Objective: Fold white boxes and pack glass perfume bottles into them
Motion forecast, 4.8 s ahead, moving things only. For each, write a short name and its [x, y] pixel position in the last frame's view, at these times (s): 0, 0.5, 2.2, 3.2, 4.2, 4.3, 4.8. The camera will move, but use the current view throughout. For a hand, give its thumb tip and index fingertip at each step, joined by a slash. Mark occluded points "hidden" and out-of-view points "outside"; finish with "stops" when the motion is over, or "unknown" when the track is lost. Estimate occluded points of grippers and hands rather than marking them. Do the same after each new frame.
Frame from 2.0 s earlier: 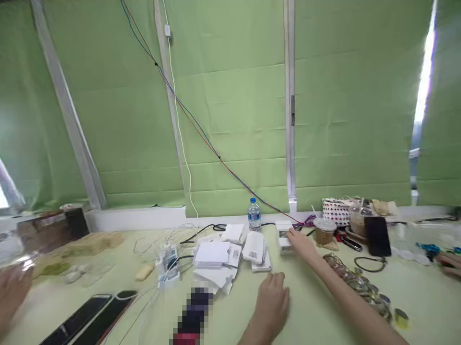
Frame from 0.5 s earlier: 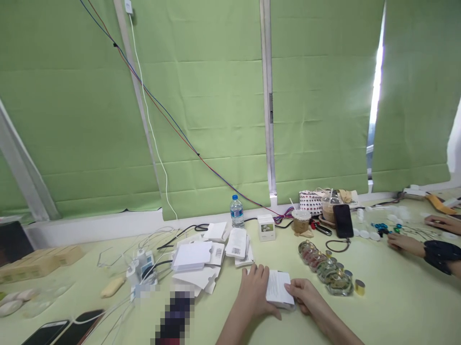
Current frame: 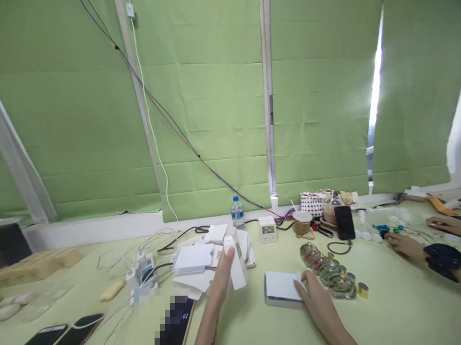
white perfume box: [235, 264] [249, 276] [243, 306] [233, 297] stops
white cardboard insert: [283, 287] [300, 290] [284, 293] [289, 289] [290, 296] [292, 298] [284, 284]
glass perfume bottle: hidden hidden [278, 289] [279, 295] [281, 294] [285, 295] [310, 296]
silver bottle cap: hidden hidden hidden hidden [370, 299] [374, 309] [374, 309]
left hand: [234, 246]/[236, 243] [239, 259]/[254, 263] [243, 305]/[229, 271] [281, 297]/[279, 280] [290, 310]/[282, 282] [291, 316]/[284, 280] [287, 299]/[280, 284]
right hand: [297, 282]/[301, 286] [265, 288]/[261, 274] [287, 271]/[280, 275] [294, 294]/[289, 297] [360, 309]/[355, 297] [320, 301]/[314, 290] [317, 300]/[307, 288]

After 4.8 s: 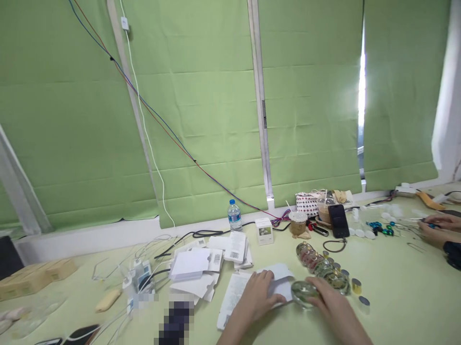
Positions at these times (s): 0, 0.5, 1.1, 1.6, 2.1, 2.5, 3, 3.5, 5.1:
white perfume box: [231, 299] [231, 299] [220, 314] [210, 310] stops
white perfume box: [264, 232] [264, 232] [263, 232] [261, 234] [277, 287] [280, 290] [277, 285] [281, 292] [252, 262]
white cardboard insert: [279, 283] [281, 280] [235, 285] [220, 289] [224, 286] stops
glass perfume bottle: [304, 293] [345, 301] stops
left hand: [284, 297]/[277, 283] [276, 291]/[270, 263] [246, 309]/[246, 281] [255, 298]/[258, 285] [282, 311]/[279, 270] [282, 302]/[277, 275] [281, 307]/[268, 277] [278, 298]/[275, 277] [248, 264]/[246, 264]
right hand: [313, 296]/[302, 285] [360, 298]/[336, 286] [269, 241]/[265, 235] [259, 232]/[259, 225] [289, 283]/[274, 277] [281, 289]/[280, 271] [289, 276]/[286, 262] [285, 290]/[286, 297] [263, 287]/[265, 297]

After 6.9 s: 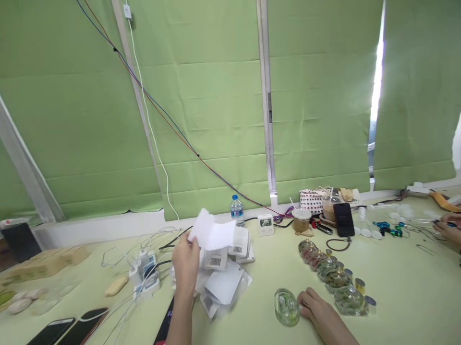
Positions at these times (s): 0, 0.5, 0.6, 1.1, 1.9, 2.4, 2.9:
white cardboard insert: [212, 232] [192, 255] stops
glass perfume bottle: [287, 307] [285, 305] [287, 304] [286, 301] [307, 307] [360, 310] [349, 289]
silver bottle cap: hidden hidden hidden [303, 300] [354, 331] [384, 310] [372, 293]
left hand: [196, 238]/[196, 234] [246, 267]/[241, 250] [285, 308]/[280, 271] [291, 327]/[292, 285] [294, 316]/[302, 306] [353, 325]/[355, 308] [344, 303]/[347, 287]
right hand: [303, 305]/[300, 311] [304, 306]/[296, 308] [305, 307]/[296, 308] [304, 297]/[302, 309] [355, 339]/[352, 331] [381, 314]/[378, 305] [371, 298]/[364, 290]

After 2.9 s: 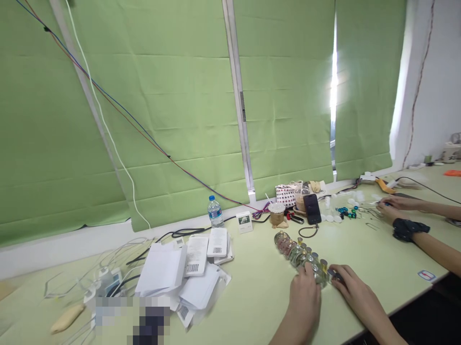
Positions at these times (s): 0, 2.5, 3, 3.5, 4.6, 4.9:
white perfume box: [244, 222] [241, 220] [259, 266] [261, 279] [260, 290] [254, 305]
glass perfume bottle: [314, 274] hidden [302, 267] stops
left hand: [312, 287]/[314, 272] [238, 213]/[234, 211] [267, 279]/[260, 256] unknown
right hand: [332, 278]/[328, 271] [278, 249]/[273, 236] [255, 255]/[257, 246] [265, 276]/[256, 257] [265, 285]/[271, 294] [274, 287]/[279, 295]

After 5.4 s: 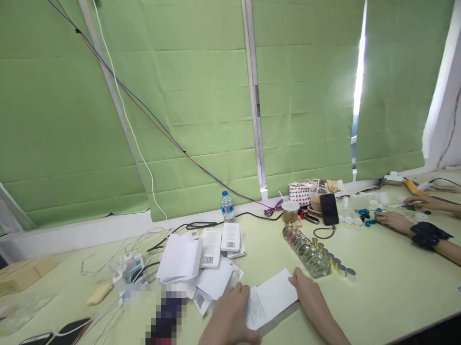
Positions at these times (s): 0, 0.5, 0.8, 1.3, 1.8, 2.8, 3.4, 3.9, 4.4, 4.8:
white perfume box: [258, 307] [241, 273] [247, 270] [254, 243] [258, 237] stops
white cardboard insert: [281, 290] [281, 292] [270, 300] [270, 300] [282, 291] [255, 225] [259, 223] stops
glass perfume bottle: hidden hidden hidden hidden hidden [284, 302] [289, 302] [283, 304] [286, 299] [314, 289]
dark-topped bottle cap: hidden hidden hidden hidden hidden hidden [300, 302] [327, 291] [356, 276] [353, 275]
left hand: [257, 344]/[251, 303] [238, 268]/[237, 269] [243, 267]/[250, 270] [252, 237]/[239, 234] [290, 305]/[278, 274] [240, 220]/[238, 210] [297, 327]/[292, 301] [294, 322]/[286, 292] [290, 319]/[283, 289] [308, 302]/[311, 285]
right hand: [292, 277]/[296, 287] [271, 296]/[265, 287] [269, 287]/[267, 273] [266, 267]/[270, 268] [306, 292]/[304, 304] [308, 307]/[299, 308] [309, 305]/[299, 306] [329, 297]/[326, 291] [354, 278]/[352, 269] [347, 273]/[347, 271]

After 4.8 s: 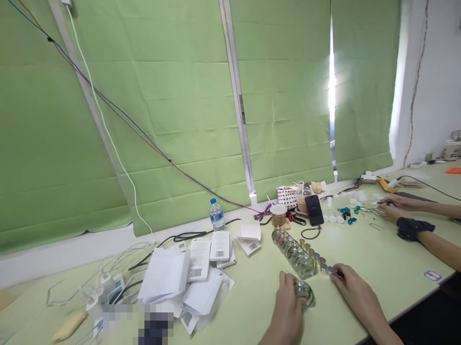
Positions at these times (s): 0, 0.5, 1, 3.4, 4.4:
glass perfume bottle: [303, 292] [312, 273] [312, 271] [312, 277] [315, 276]
dark-topped bottle cap: [339, 274] [334, 277] hidden [327, 274] [327, 274]
left hand: [298, 306]/[301, 288] [313, 283]/[305, 262] [314, 277]/[293, 248] [274, 235]/[270, 234] [288, 257]/[284, 254]
right hand: [333, 273]/[333, 271] [328, 272]/[327, 259] [326, 264]/[319, 250] [300, 221]/[284, 227] [333, 244]/[319, 241]

